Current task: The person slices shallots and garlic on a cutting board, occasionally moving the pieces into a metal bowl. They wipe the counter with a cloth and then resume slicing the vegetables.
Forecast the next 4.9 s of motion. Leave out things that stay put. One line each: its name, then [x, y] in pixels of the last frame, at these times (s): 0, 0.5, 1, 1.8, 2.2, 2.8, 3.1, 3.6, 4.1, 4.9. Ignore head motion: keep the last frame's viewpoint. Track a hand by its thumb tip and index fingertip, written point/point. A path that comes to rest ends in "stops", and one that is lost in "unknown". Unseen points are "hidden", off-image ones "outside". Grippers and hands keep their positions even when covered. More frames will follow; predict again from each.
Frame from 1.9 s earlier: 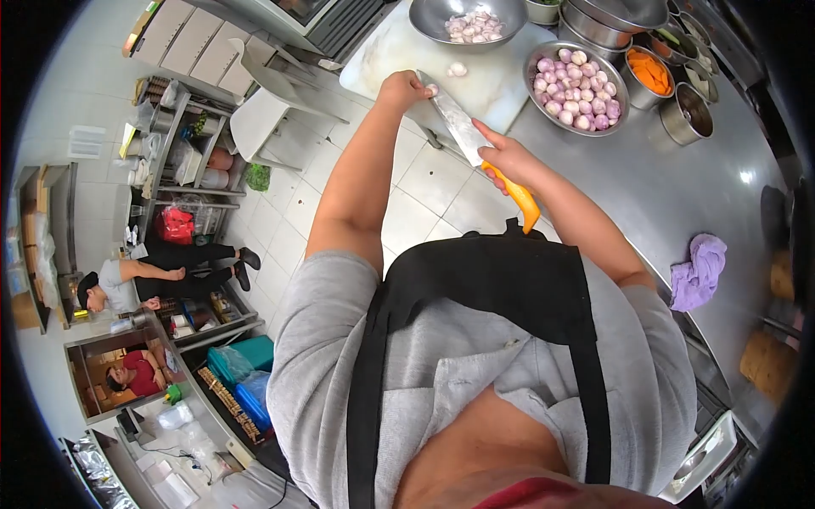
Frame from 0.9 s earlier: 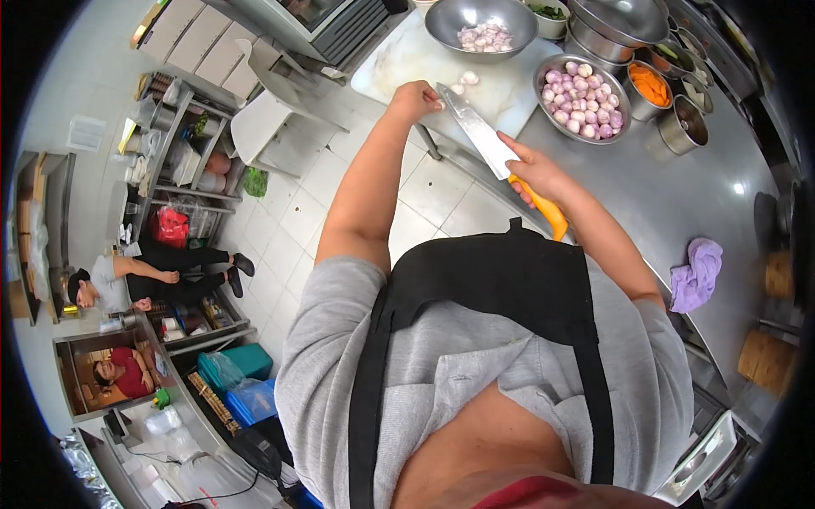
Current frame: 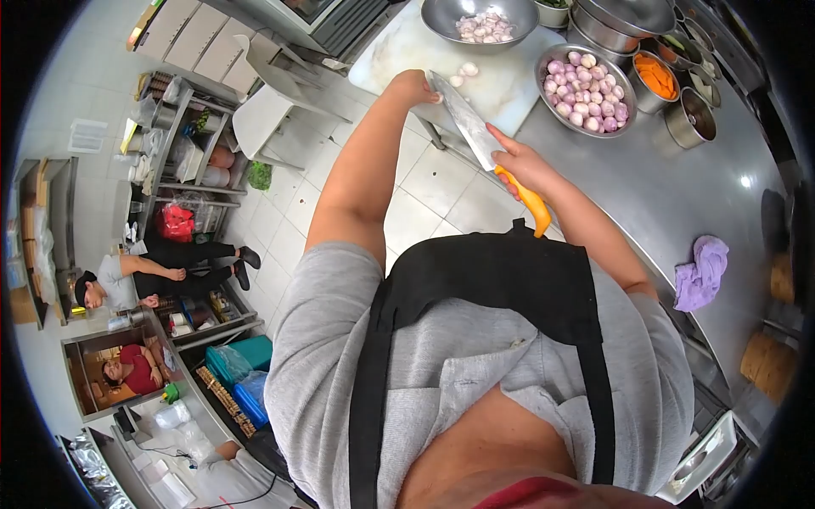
large knife with orange handle: [485, 148] [486, 151] [512, 165] [496, 150] [487, 149] [485, 154] [503, 169] [518, 139] [537, 112] [515, 149]
left hand: [440, 99]/[421, 89] [438, 98]/[419, 93] [431, 95]/[425, 84] [440, 97]/[427, 89] [440, 98]/[421, 91] [439, 95]/[418, 90] [439, 89]/[422, 87] [474, 103]/[487, 97] [427, 75]/[420, 67] [450, 74]/[436, 66]
right hand: [495, 154]/[488, 128] [495, 157]/[484, 129] [526, 170]/[510, 140] [508, 157]/[499, 131] [497, 153]/[489, 128] [496, 156]/[487, 129] [516, 173]/[502, 144] [541, 164]/[517, 133] [565, 155]/[547, 118] [525, 163]/[524, 135]

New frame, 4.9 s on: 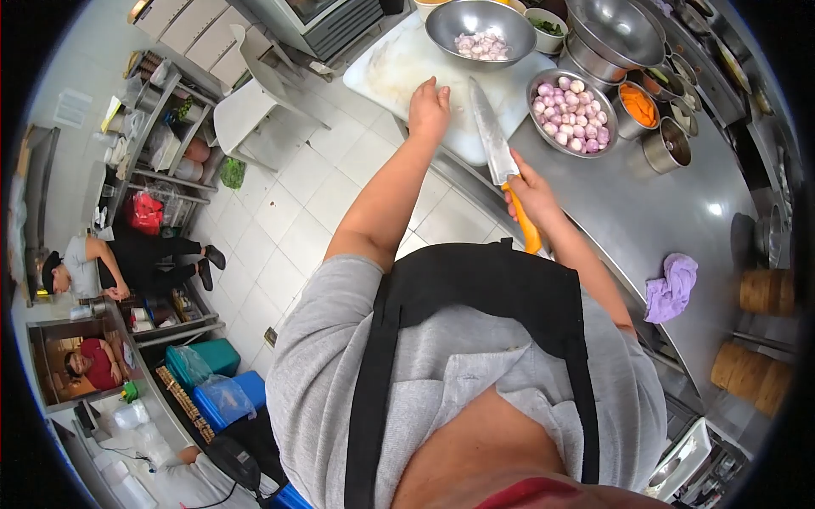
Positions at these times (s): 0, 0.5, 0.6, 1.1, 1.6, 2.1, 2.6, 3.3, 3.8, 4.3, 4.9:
large knife with orange handle: [502, 162] [450, 154] [448, 151] [582, 131] [650, 162] [645, 148] [630, 142] [489, 155] [509, 174] [494, 159] [511, 180]
left hand: [446, 86]/[432, 77] [432, 88]/[422, 76] [425, 85]/[418, 73] [487, 4]/outside [510, 30]/[511, 14] [555, 77]/[556, 69] [538, 84]/[548, 72] [440, 98]/[429, 97] stops
right hand: [511, 176]/[511, 150] [459, 165]/[455, 138] [458, 162]/[451, 134] [588, 157]/[593, 113] [652, 191]/[662, 154] [648, 176]/[655, 140] [633, 176]/[643, 137] [498, 173]/[491, 134] [524, 197]/[512, 155] [508, 178]/[491, 140] [529, 202]/[511, 161]

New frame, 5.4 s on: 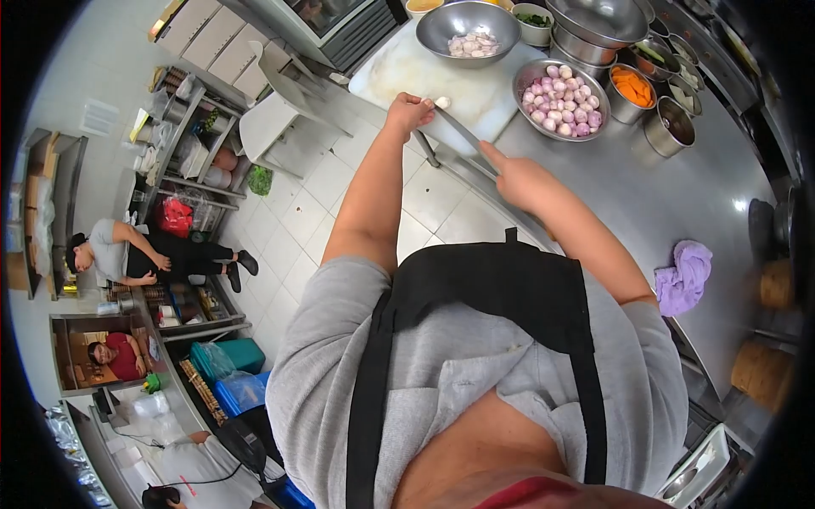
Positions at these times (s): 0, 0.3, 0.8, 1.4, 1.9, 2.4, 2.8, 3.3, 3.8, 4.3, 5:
large knife with orange handle: [489, 158] [491, 163] [473, 144] [489, 158] [471, 145] [487, 157] [488, 158] [472, 145] [483, 150] [484, 151] [480, 146]
right hand: [509, 174]/[485, 140] [507, 179]/[488, 138] [488, 160]/[469, 125] [507, 181]/[490, 141] [484, 160]/[466, 126] [507, 180]/[487, 140] [508, 181]/[489, 142] [489, 162]/[469, 128] [502, 171]/[486, 133] [503, 173]/[482, 137] [493, 163]/[480, 127]

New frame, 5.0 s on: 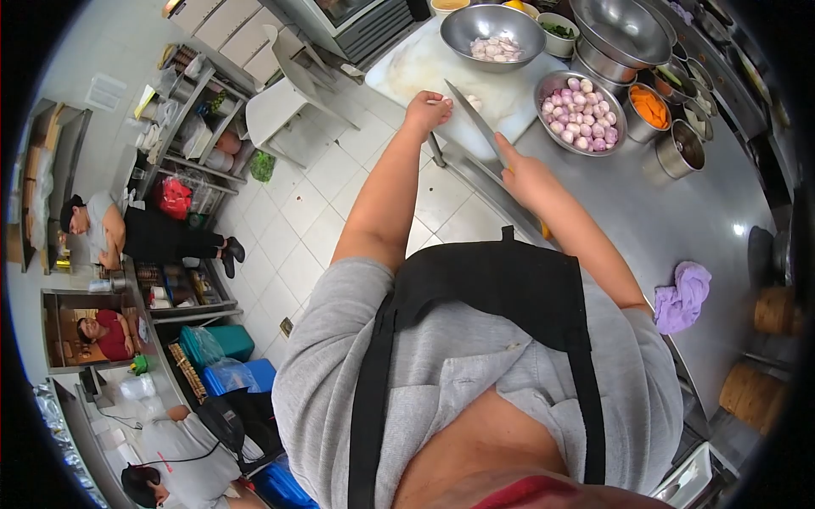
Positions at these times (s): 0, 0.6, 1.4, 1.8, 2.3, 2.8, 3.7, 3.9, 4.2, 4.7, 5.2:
large knife with orange handle: [498, 151] [500, 156] [491, 147] [510, 137] [508, 173] [497, 166] [492, 168] [500, 178] [505, 170] stops
right hand: [510, 170]/[500, 132] [515, 180]/[503, 139] [504, 163]/[492, 126] [523, 159]/[515, 121] [522, 182]/[516, 161] [510, 175]/[504, 153] [506, 178]/[499, 156] [516, 188]/[509, 166] [518, 180]/[514, 160] stops

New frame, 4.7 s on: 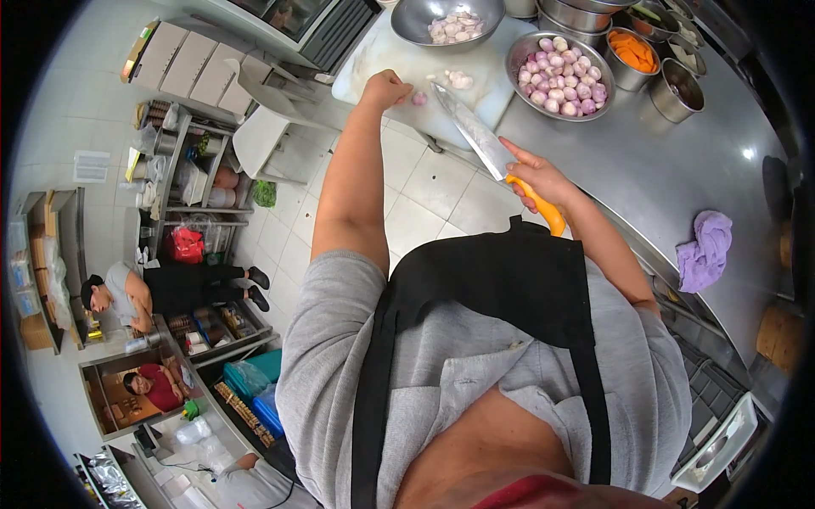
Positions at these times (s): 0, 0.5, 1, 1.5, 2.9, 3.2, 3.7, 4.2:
large knife with orange handle: [495, 155] [496, 156] [496, 156] [487, 158] [483, 153] [476, 152] [474, 154] [468, 157]
left hand: [412, 85]/[399, 84] [412, 90]/[413, 84] [420, 98]/[412, 84] [424, 98]/[412, 89] [421, 96]/[413, 93] [420, 95]/[412, 93] [422, 97]/[412, 92] [417, 98]/[404, 95]
right hand: [510, 164]/[501, 142] [510, 165]/[501, 141] [509, 165]/[501, 141] [503, 168]/[494, 144] [501, 160]/[489, 138] [493, 157]/[481, 137] [490, 159]/[478, 137] [488, 161]/[473, 139]

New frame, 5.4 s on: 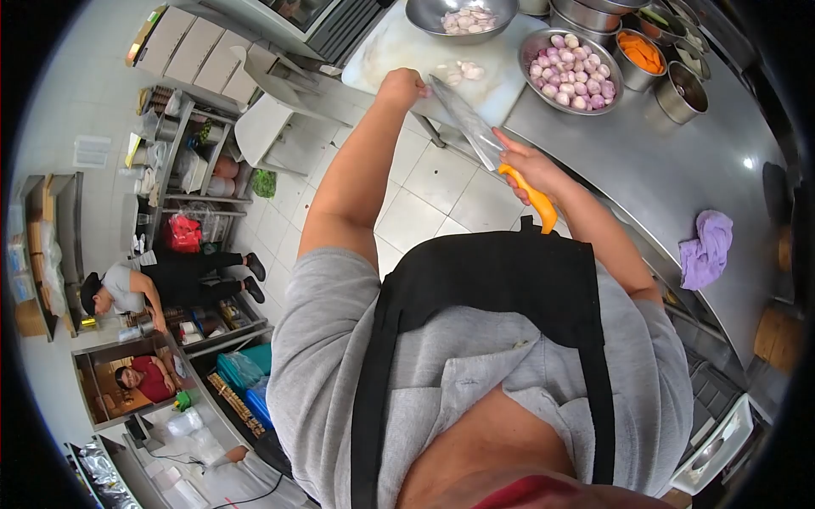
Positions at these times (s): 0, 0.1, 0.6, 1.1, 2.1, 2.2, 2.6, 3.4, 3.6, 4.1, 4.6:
large knife with orange handle: [488, 148] [485, 145] [477, 145] [472, 148] [486, 142] [487, 143] [490, 145] [490, 146] [480, 141] [473, 138] [498, 147]
right hand: [504, 152]/[493, 132] [501, 151]/[490, 131] [493, 149]/[482, 128] [490, 152]/[478, 131] [502, 147]/[492, 127] [502, 147]/[492, 127] [505, 149]/[496, 129] [506, 148]/[498, 130] [493, 144]/[484, 125] [489, 140]/[477, 120] [513, 146]/[498, 125]

